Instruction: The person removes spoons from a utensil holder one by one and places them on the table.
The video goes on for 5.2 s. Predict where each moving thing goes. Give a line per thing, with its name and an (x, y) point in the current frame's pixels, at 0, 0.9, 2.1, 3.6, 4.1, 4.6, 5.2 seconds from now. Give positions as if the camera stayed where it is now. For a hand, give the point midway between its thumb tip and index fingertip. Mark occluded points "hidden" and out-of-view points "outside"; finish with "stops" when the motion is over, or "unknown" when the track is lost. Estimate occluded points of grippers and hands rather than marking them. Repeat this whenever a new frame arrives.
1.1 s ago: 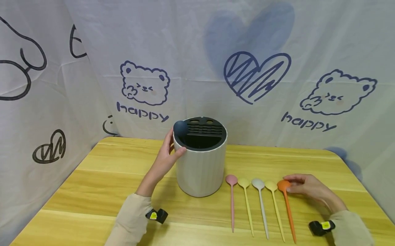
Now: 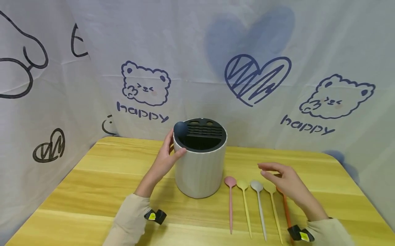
dark blue plastic spoon: (181, 130) (181, 130) (181, 130) (185, 120) (194, 116) (200, 110) (207, 116)
right hand: (255, 164) (215, 122) (183, 127) (187, 114) (196, 105) (203, 99) (211, 98)

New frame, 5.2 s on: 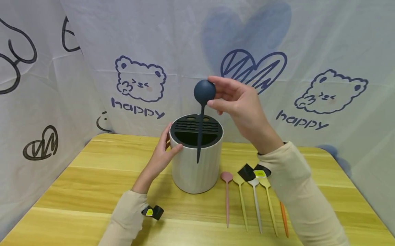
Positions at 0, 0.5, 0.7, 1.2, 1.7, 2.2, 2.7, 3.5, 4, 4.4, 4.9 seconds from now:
dark blue plastic spoon: (202, 111) (211, 136) (214, 147) (225, 166) (234, 182) (244, 187) (256, 185) (281, 195) (292, 196) (296, 200) (295, 202)
right hand: (207, 93) (213, 116) (215, 126) (224, 143) (231, 157) (241, 162) (252, 160) (273, 170) (286, 173) (287, 177) (284, 181)

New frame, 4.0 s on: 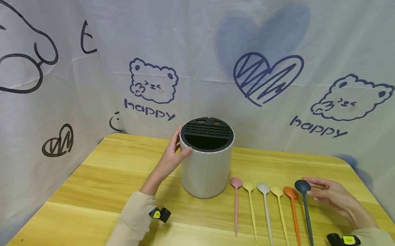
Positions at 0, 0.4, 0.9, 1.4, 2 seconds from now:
right hand: (299, 181) (301, 185) stops

